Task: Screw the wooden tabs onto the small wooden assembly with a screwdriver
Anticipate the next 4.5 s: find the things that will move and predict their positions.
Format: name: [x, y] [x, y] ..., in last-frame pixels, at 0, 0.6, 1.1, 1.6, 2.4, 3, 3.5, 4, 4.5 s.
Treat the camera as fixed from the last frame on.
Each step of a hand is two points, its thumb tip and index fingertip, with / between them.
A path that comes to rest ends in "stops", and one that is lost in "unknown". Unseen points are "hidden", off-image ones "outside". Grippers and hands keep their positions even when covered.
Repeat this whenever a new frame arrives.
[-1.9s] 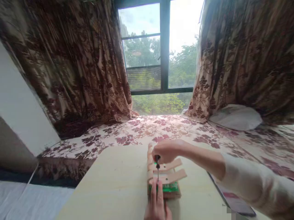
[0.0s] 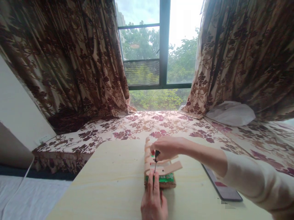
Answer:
right hand: [158, 159]/[154, 156] [156, 159]/[155, 156] [156, 158]/[156, 155] [158, 161]/[157, 157] [161, 158]/[158, 158] [160, 159]/[160, 158] stops

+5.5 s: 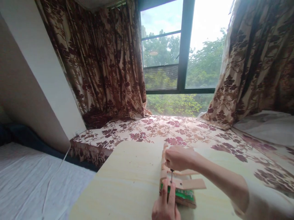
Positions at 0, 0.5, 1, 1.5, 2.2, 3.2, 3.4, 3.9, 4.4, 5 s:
right hand: [168, 162]/[171, 162] [179, 172]/[175, 172] [179, 173]/[178, 171] [177, 167]/[176, 168] [180, 166]/[174, 166] [177, 165]/[177, 168] [179, 167]/[174, 166] [180, 167]/[174, 166] [179, 167]/[174, 168] [177, 167]/[175, 166]

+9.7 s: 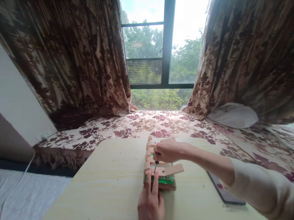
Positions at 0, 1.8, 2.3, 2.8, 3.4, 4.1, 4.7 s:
right hand: [156, 157]/[161, 159] [153, 154]/[155, 155] [155, 155]/[155, 154] [155, 157]/[157, 157] [155, 162]/[153, 160] [155, 160]/[156, 162] [158, 160]/[158, 161]

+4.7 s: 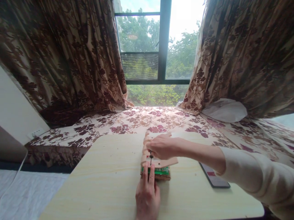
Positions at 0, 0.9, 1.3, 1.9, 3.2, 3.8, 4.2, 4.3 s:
right hand: [154, 152]/[154, 153] [152, 154]/[155, 154] [152, 153]/[152, 154] [151, 154]/[150, 153] [154, 154]/[153, 156] [155, 155]/[157, 155] [153, 156]/[157, 160] [153, 154]/[156, 156]

